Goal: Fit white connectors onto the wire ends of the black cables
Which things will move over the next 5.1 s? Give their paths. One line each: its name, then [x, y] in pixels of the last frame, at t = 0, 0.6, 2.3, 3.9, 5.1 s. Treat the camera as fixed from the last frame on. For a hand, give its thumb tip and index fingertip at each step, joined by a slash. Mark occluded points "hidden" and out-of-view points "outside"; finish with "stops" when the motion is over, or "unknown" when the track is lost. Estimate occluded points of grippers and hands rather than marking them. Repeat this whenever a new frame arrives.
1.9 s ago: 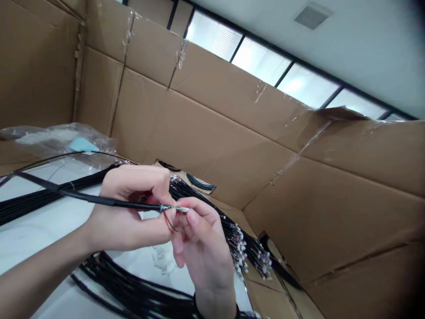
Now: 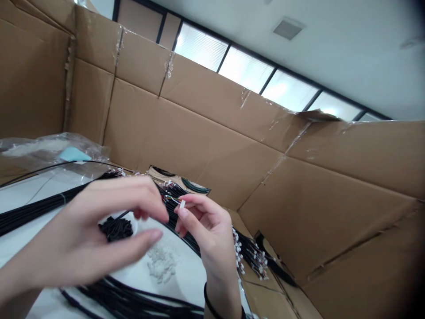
black cable with coloured wire ends: [124, 214] [155, 199] hidden [172, 205] [152, 204]
left hand: [156, 223]/[163, 224] [166, 198]/[172, 202] unknown

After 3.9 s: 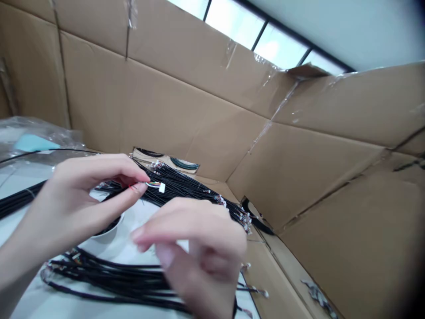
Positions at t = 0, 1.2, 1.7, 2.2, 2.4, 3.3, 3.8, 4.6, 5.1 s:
black cable with coloured wire ends: [145, 183] [111, 186] [113, 192] [118, 186] [120, 188] [120, 180] [113, 172] [110, 178] [108, 191]
small white connector: [162, 188] [151, 190] [151, 190] [152, 186] [150, 187] [147, 187] [145, 188] [150, 188] [151, 187]
left hand: [142, 183]/[145, 185] [137, 181]/[139, 197] [135, 183]/[137, 197] [140, 184]/[140, 195] [142, 186]/[138, 195] [145, 178]/[134, 187] [141, 170]/[131, 180] [140, 177]/[130, 188] [140, 183]/[140, 198]

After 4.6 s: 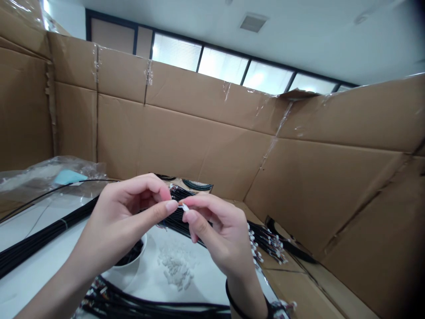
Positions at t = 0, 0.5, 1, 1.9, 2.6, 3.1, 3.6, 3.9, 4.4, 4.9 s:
black cable with coloured wire ends: [154, 201] [153, 212] [150, 222] [145, 221] [142, 222] [144, 221] [148, 216] [142, 214] stops
small white connector: [185, 208] [186, 207] [184, 211] [185, 211] [181, 215] [183, 214] [191, 204] [195, 203] [196, 202] [196, 206]
left hand: [178, 199]/[170, 208] [177, 204]/[181, 217] [173, 211]/[182, 230] [174, 210]/[179, 226] [176, 213]/[165, 234] [180, 216]/[175, 226] [170, 211]/[177, 207] [172, 205]/[179, 204] [173, 202]/[180, 200] [170, 202]/[179, 200]
right hand: [184, 210]/[178, 210] [187, 202]/[185, 222] [187, 202]/[183, 220] [186, 203]/[183, 220] [178, 204]/[179, 226] [179, 207]/[182, 223] [190, 199]/[190, 209] [193, 203]/[192, 195] [191, 201]/[190, 196] [191, 203]/[186, 198]

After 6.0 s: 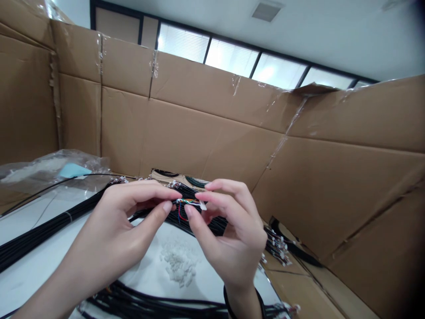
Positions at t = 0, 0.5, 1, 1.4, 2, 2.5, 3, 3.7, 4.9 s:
black cable with coloured wire ends: [143, 214] [143, 213] [146, 212] [150, 212] [152, 216] [151, 225] [149, 228] [157, 216] [161, 211]
left hand: [174, 199]/[184, 199] [173, 200]/[185, 201] [174, 200]/[189, 202] [176, 204]/[196, 204] [178, 209]/[190, 211] [176, 216]/[193, 212] [176, 217]/[190, 224] [176, 208]/[189, 219] [188, 206]/[182, 218]
right hand: [194, 204]/[195, 198] [197, 203]/[192, 199] [197, 204]/[189, 197] [191, 208]/[184, 197] [194, 205]/[193, 207] [193, 202]/[194, 210] [189, 204]/[191, 214] [193, 196]/[191, 205] [203, 195]/[198, 202]

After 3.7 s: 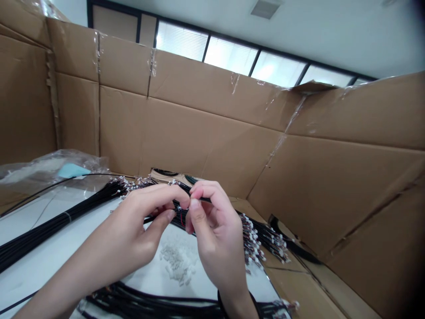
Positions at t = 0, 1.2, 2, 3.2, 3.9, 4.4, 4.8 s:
black cable with coloured wire ends: [156, 215] [160, 211] [154, 208] [155, 203] [155, 209] [147, 214] [146, 214]
small white connector: hidden [198, 211] [188, 203] [187, 199] [185, 205] [176, 213] [174, 212]
left hand: [175, 208]/[188, 218] [188, 205]/[181, 217] [184, 198]/[182, 207] [175, 195]/[182, 205] [174, 203]/[181, 211] [169, 214]/[163, 229] [169, 212]/[166, 228]
right hand: [192, 195]/[190, 204] [202, 194]/[197, 201] [189, 199]/[193, 223] [190, 194]/[185, 218] [187, 202]/[185, 225] [176, 209]/[178, 233] [176, 209]/[177, 233]

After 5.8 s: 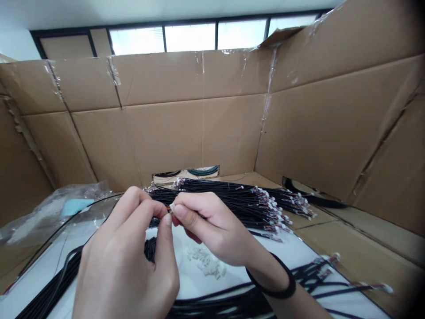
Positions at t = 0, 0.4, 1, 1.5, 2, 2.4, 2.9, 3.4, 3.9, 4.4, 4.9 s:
black cable with coloured wire ends: [155, 222] [154, 219] [154, 215] [142, 217] [144, 220] [142, 237] [140, 231] [137, 225] [137, 226] [135, 228] [138, 225]
small white connector: [172, 207] [172, 207] [172, 204] [178, 201] [176, 205] [176, 210] [176, 210] [175, 208] [175, 208] [174, 213] [173, 206]
left hand: [163, 214]/[162, 227] [157, 211]/[163, 221] [157, 208]/[165, 217] [166, 209]/[173, 215] [159, 210]/[171, 223] [164, 221]/[182, 231] [160, 214]/[173, 223] [163, 217]/[174, 217] [161, 215]/[171, 220] stops
right hand: [169, 204]/[186, 232] [169, 200]/[181, 228] [170, 199]/[182, 224] [176, 196]/[188, 226] [175, 201]/[188, 228] [175, 202]/[188, 231] [173, 205]/[185, 232] [173, 204]/[185, 230] [166, 219]/[188, 229] [169, 221]/[173, 213] [179, 213]/[173, 225]

